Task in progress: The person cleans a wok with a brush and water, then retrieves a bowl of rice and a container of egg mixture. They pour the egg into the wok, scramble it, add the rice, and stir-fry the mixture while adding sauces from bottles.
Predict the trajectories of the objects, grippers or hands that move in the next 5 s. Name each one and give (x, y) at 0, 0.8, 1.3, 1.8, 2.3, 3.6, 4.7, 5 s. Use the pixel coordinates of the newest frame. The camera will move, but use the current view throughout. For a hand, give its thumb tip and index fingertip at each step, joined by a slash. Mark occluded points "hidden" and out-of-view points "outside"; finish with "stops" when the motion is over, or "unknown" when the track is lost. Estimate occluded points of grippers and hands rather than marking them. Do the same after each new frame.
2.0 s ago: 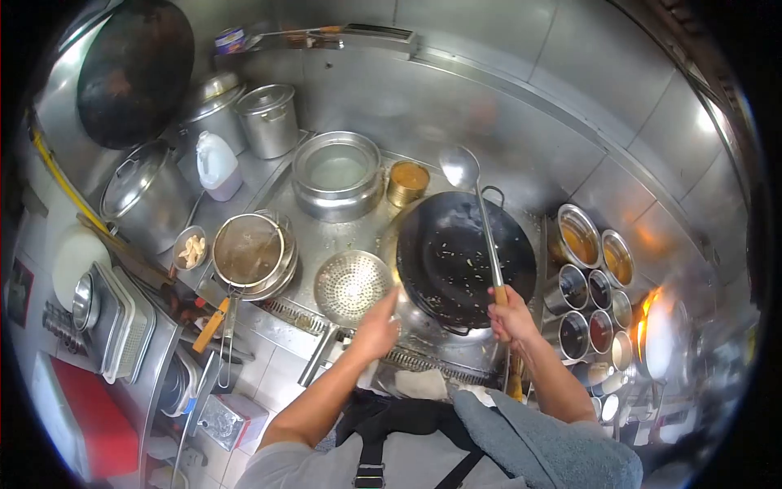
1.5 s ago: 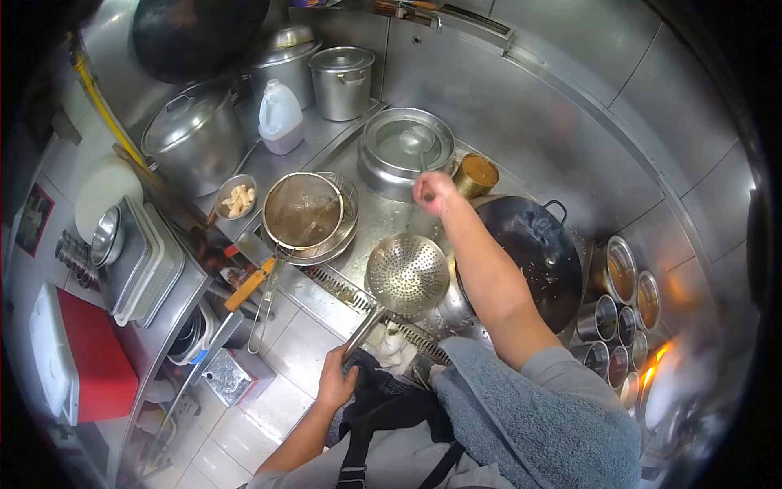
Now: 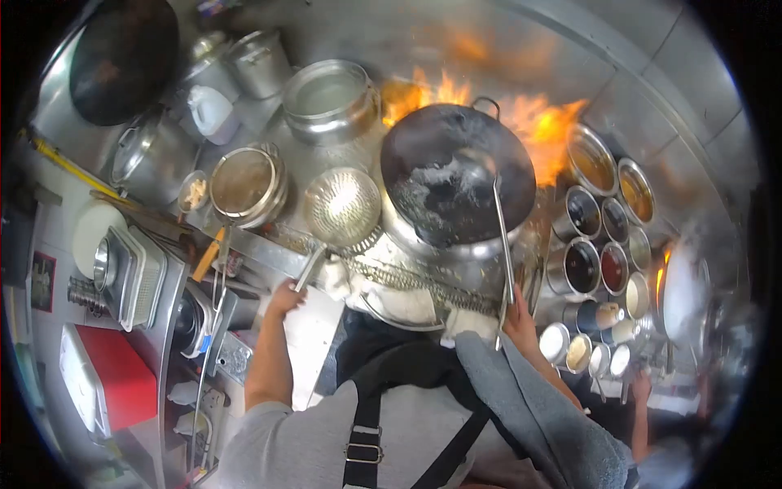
steel ladle with wooden handle: (501, 220) (273, 102) (375, 76) (502, 214) (521, 207) (415, 165) (527, 151) (377, 171)
perforated steel skimmer: (342, 208) (306, 196) (408, 139) (458, 149) (447, 118) (342, 215) stops
bamboo wok brush: (513, 314) (513, 314) (513, 314) (513, 314) hidden (539, 311) (546, 143) (482, 198)
left hand: (307, 290)/(301, 282) (255, 288)/(267, 268) (360, 210)/(363, 206) (446, 209)/(444, 203) (412, 221)/(403, 179) (363, 122)/(360, 121) (454, 267)/(437, 252) (332, 176)/(333, 194)
right hand: (511, 317)/(521, 282) (304, 94)/(305, 94) (412, 89)/(407, 93) (523, 251)/(515, 224) (504, 244)/(518, 212) (541, 337)/(538, 332) (568, 193)/(566, 154) (495, 222)/(493, 188)

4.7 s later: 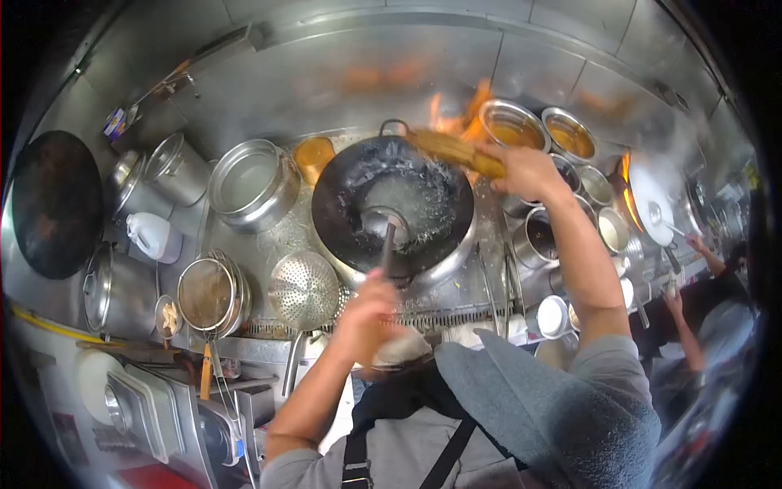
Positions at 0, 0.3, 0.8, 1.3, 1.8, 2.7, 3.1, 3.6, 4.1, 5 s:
steel ladle with wooden handle: (386, 257) (325, 251) (295, 211) (503, 289) (508, 308) (510, 288) stops
bamboo wok brush: (455, 152) (421, 225) (458, 255) (586, 298) (497, 231) (416, 265) (380, 202) (432, 207) (353, 235) (393, 172)
small white cloth: (318, 346) (318, 346) (318, 346) (318, 346) (318, 346) (291, 366) (392, 282) (322, 267) (320, 262) (321, 259)
left hand: (410, 319)/(389, 313) (268, 284)/(278, 296) (202, 230)/(224, 242) (525, 349)/(529, 350) (511, 330)/(523, 325) (294, 367)/(288, 353) (393, 269)/(392, 269) (335, 260)/(325, 258) (332, 264)/(316, 261) (333, 262)/(323, 255)
right hand: (496, 188)/(479, 150) (441, 243)/(427, 212) (481, 302)/(483, 264) (582, 354)/(607, 318) (505, 289)/(523, 252) (437, 261)/(435, 254) (388, 212)/(396, 215) (437, 208)/(447, 202) (364, 245)/(366, 231) (408, 190)/(424, 189)

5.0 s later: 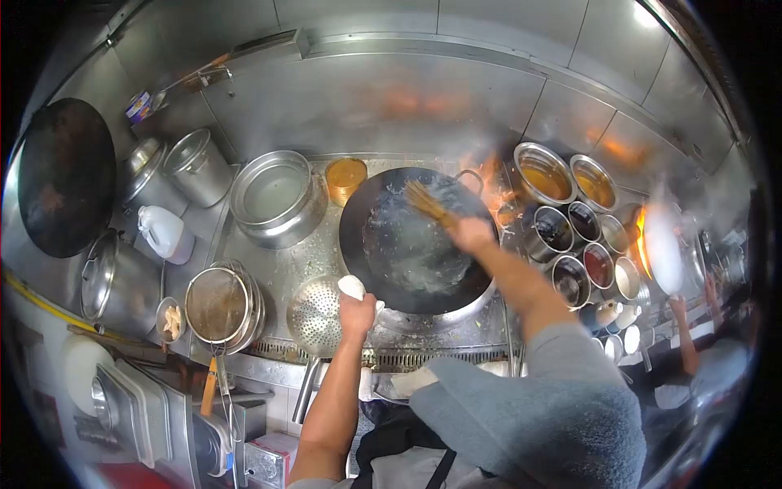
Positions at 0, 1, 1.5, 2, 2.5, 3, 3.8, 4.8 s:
black wok with loop handles: (419, 241) (407, 244) (430, 237) (447, 248) (424, 240) stops
bamboo wok brush: (434, 208) (528, 316) (507, 268) (506, 292) (536, 161) (430, 254) (475, 151) (415, 285)
small white cloth: (356, 290) (347, 305) (422, 314) (401, 358) (410, 322) (412, 314) (414, 318) (421, 319)
left hand: (369, 294)/(357, 285) (356, 306)/(339, 285) (423, 313)/(393, 291) (404, 358)/(383, 331) (424, 315)/(424, 316) (424, 312)/(420, 308) stops
right hand: (449, 229)/(463, 229) (548, 345)/(552, 331) (534, 293)/(532, 284) (523, 309)/(519, 302) (515, 184)/(537, 172) (440, 265)/(442, 251) (485, 173)/(491, 164) (443, 285)/(440, 274)

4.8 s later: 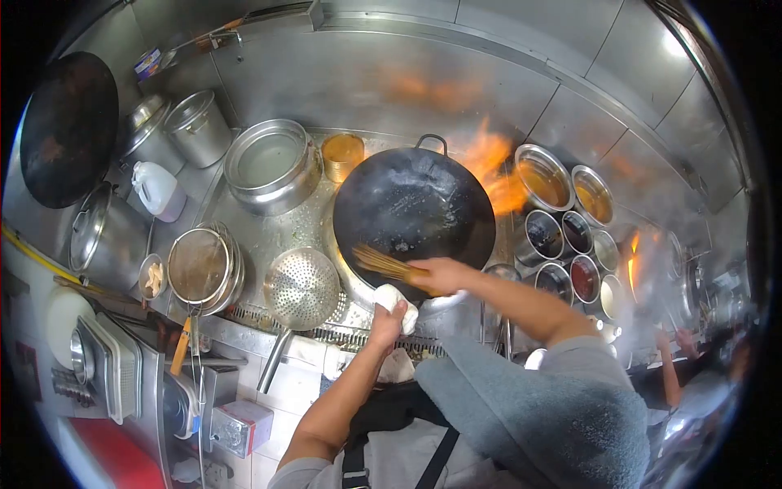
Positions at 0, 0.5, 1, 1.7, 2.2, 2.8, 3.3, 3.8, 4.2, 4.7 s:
bamboo wok brush: (395, 269) (385, 250) (513, 251) (471, 342) stops
small white cloth: (395, 303) (376, 307) (315, 344) (317, 352) stops
mesh strainer with orange handle: (198, 265) (198, 265) (198, 265) (186, 264) (183, 251) hidden hidden hidden hidden hidden
left hand: (404, 298)/(398, 295) (380, 305)/(374, 296) (324, 355)/(299, 333) (161, 348)/(155, 332) (163, 348)/(158, 333) outside unknown
right hand: (421, 272)/(420, 261) (397, 258)/(399, 242) (513, 274)/(517, 258) (467, 397)/(481, 379) (448, 465)/(465, 451) outside outside outside outside outside

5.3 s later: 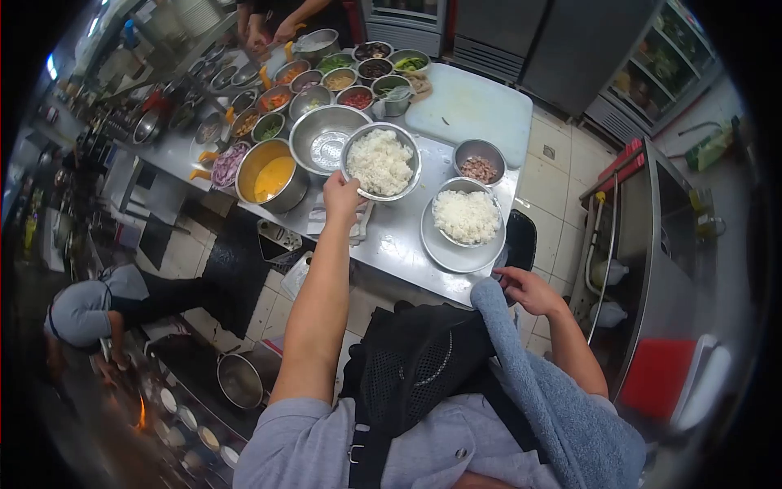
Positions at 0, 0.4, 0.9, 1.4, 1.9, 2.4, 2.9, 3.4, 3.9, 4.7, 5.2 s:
steel bowl of white rice: (380, 163) (274, 307) outside outside outside outside outside outside outside outside outside
small metal seasoning spoon: hidden hidden hidden hidden hidden (212, 463) (214, 461) (212, 459) (213, 460) (212, 460) (186, 437)
left hand: (355, 179)/(354, 178) (267, 340)/(264, 336) outside outside outside outside outside outside outside outside outside
right hand: (510, 289)/(496, 269) (405, 297)/(382, 293) (249, 399)/(240, 397) (189, 419)/(178, 397) (169, 424)/(170, 424) (199, 457)/(202, 453) (202, 455)/(206, 452) (197, 447)/(201, 448) (199, 455)/(203, 452) (193, 446)/(197, 448) (180, 438)/(183, 436)

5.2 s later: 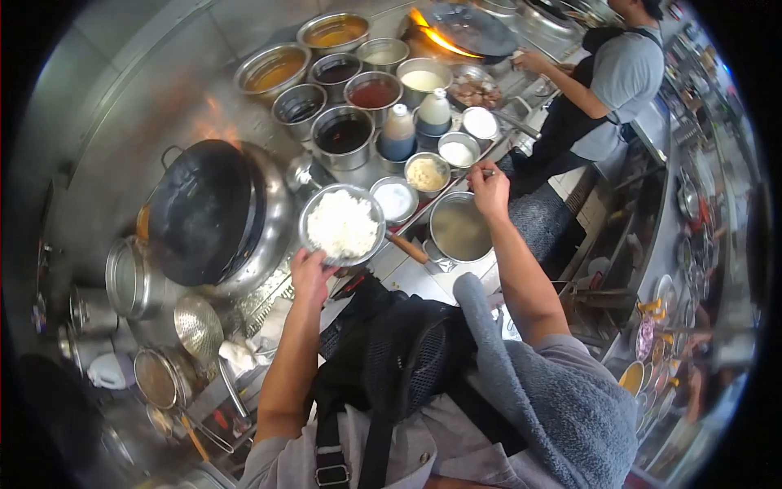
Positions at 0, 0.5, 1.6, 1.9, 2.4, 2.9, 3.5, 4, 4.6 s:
steel bowl of white rice: (342, 225) (339, 238) (369, 221) (336, 251) (345, 226) (392, 179) (356, 239) (466, 369) (537, 465)
small metal seasoning spoon: (470, 175) (461, 176) (483, 154) (473, 150) (473, 151) (465, 150) hidden hidden hidden
left hand: (323, 250)/(320, 238) (319, 263)/(316, 251) (344, 243)/(342, 231) (316, 277)/(314, 266) (324, 251)/(322, 238) (371, 196)/(371, 188) (324, 254)/(325, 243) (446, 363)/(457, 355) (531, 457)/(536, 453)
right hand: (473, 163)/(471, 166) (461, 166)/(459, 169) (494, 148)/(494, 152) (490, 145)/(486, 149) (498, 154)/(492, 154) (492, 152)/(485, 155) (483, 273)/(500, 249) (424, 477)/(426, 476) outside

